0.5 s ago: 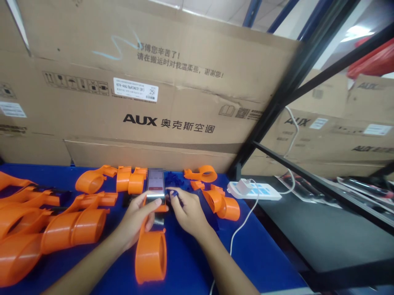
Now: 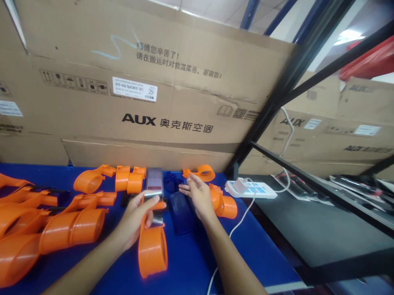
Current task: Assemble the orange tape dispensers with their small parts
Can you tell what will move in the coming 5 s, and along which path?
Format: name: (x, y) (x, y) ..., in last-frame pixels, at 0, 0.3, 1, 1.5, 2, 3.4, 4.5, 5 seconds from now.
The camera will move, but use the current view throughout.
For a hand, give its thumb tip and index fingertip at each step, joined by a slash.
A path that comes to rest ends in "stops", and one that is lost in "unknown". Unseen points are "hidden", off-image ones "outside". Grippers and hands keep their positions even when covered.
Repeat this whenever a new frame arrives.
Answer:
orange tape dispenser: (152, 243) (152, 242) (155, 222) (128, 221) (153, 242) (152, 246) (116, 226) (120, 227)
black roller: (153, 194) (152, 193) (169, 182) (164, 201) hidden hidden hidden hidden
thin metal blade: hidden hidden (148, 183) (138, 180) (156, 191) (160, 193) (152, 220) (150, 219)
left hand: (159, 195)/(159, 195) (158, 195)/(159, 193) (152, 191)/(152, 184) (140, 181)/(144, 188) (160, 201)/(160, 194) (158, 204)/(158, 194) (127, 178)/(137, 192) (131, 183)/(137, 200)
right hand: (188, 176)/(188, 172) (185, 179)/(182, 175) (174, 188)/(172, 181) (166, 201)/(164, 198) (166, 193)/(162, 189) (167, 193)/(167, 195) (160, 215)/(161, 216) (161, 223)/(162, 220)

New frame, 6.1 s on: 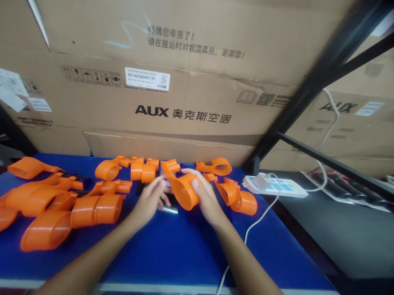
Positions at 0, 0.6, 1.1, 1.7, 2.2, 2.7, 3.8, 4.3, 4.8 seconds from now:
orange tape dispenser: (183, 188) (146, 224) (141, 227) (116, 232) (121, 239) (111, 222) hidden (113, 223) (112, 214)
orange tape dispenser: (40, 199) (40, 199) (52, 193) (53, 188) (54, 177) (64, 172) (135, 237) (174, 196) (172, 201)
orange tape dispenser: (6, 215) (6, 215) (6, 215) (6, 215) (3, 218) (30, 208) stops
black roller: hidden hidden hidden hidden hidden hidden (164, 194) (195, 171) (189, 172)
left hand: (165, 181)/(169, 176) (70, 177)/(63, 165) (58, 186)/(59, 181) (57, 181)/(56, 177) (54, 168)/(62, 164) (65, 164)/(76, 158) (137, 265)/(138, 205) (116, 233)/(124, 225) (123, 216)/(125, 208)
right hand: (190, 179)/(182, 170) (151, 216)/(146, 202) (144, 220)/(140, 207) (117, 221)/(124, 209) (125, 226)/(133, 216) (112, 211)/(118, 207) (155, 196)/(160, 184) (187, 171)/(190, 163) (181, 173)/(184, 164)

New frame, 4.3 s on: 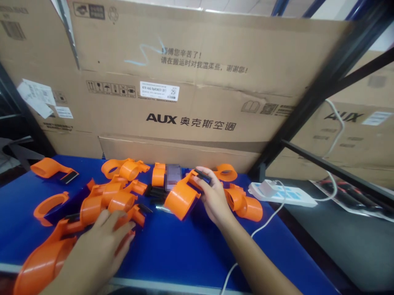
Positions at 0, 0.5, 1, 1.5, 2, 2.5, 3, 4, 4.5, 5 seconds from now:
orange tape dispenser: (126, 220) (125, 211) (125, 218) stops
orange tape dispenser: (183, 197) (180, 202) (200, 220) (177, 219) (178, 223) (175, 223) (176, 223) (183, 228) (164, 224) (165, 224)
black roller: (202, 175) (196, 176) (194, 181) (179, 181) (179, 184) (177, 184) (178, 184) (171, 181) stops
dark blue plastic flap: hidden hidden (196, 198) (179, 198) (179, 202) (177, 202) (178, 202) (182, 198) (218, 193) (217, 198)
left hand: (129, 230)/(135, 223) (135, 215)/(136, 208) (179, 193)/(181, 181) (176, 185)/(175, 181) stops
right hand: (194, 175)/(197, 167) (189, 177)/(191, 168) (190, 184)/(192, 176) (187, 193)/(188, 197) (186, 196)/(189, 205) (184, 196)/(187, 207) (188, 199)/(188, 207) (187, 195)/(190, 202) (223, 184)/(222, 180) (219, 187)/(218, 181)

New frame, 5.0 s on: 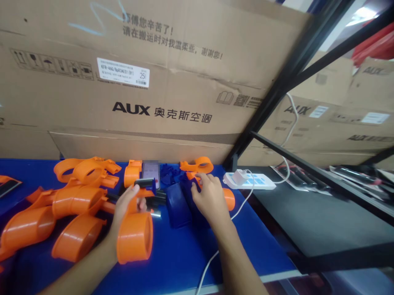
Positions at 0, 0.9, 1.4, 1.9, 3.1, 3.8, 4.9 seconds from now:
orange tape dispenser: (135, 232) (148, 239) (149, 242) (141, 233) (149, 240) (153, 247) (150, 239)
black roller: (145, 182) (148, 192) (149, 191) hidden hidden (151, 193) (151, 190)
left hand: (142, 183)/(138, 197) (154, 191)/(152, 199) (155, 192)/(151, 201) (149, 187)/(153, 186) (151, 188)/(151, 189) (155, 192)/(157, 191) (155, 189)/(156, 189)
right hand: (195, 181)/(194, 175) (161, 201)/(157, 183) (161, 201)/(155, 187) (163, 198)/(154, 185) (160, 203)/(156, 186) (163, 203)/(158, 188) (183, 170)/(181, 167)

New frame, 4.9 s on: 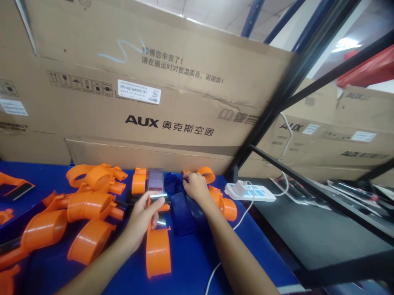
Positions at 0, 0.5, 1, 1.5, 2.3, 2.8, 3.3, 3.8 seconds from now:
orange tape dispenser: (158, 246) (157, 238) (152, 226) (154, 240) (149, 244) (145, 243) (149, 238) (162, 216)
black roller: (158, 197) (157, 194) (168, 198) hidden hidden hidden hidden hidden
thin metal blade: hidden hidden (144, 183) (158, 191) (173, 194) (154, 219) hidden hidden
left hand: (163, 196)/(162, 197) (163, 195)/(161, 194) (147, 186)/(148, 189) (158, 194)/(158, 197) (152, 194)/(154, 198) (144, 191)/(150, 194) (146, 190)/(148, 194) (141, 188)/(151, 187)
right hand: (187, 179)/(185, 176) (168, 202)/(163, 192) (171, 199)/(171, 197) (172, 195)/(168, 194) (176, 192)/(177, 195) (163, 219)/(163, 219) (164, 214)/(164, 214) (165, 220)/(160, 200)

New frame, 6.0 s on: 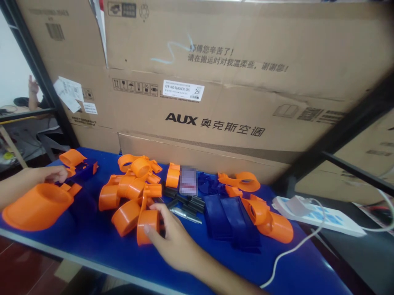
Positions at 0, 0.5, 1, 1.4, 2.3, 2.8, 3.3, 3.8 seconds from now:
orange tape dispenser: (148, 223) (128, 213) (150, 213) (151, 214) (156, 219) stops
orange tape dispenser: hidden hidden hidden (138, 212) (203, 204) (213, 193) (206, 210) (193, 223)
right hand: (147, 227)/(150, 210) (128, 216)/(131, 203) (149, 206)/(148, 204) (182, 197)/(170, 194) (200, 197)/(194, 186) (210, 186)/(205, 178) (208, 205)/(207, 183) (202, 197)/(204, 209)

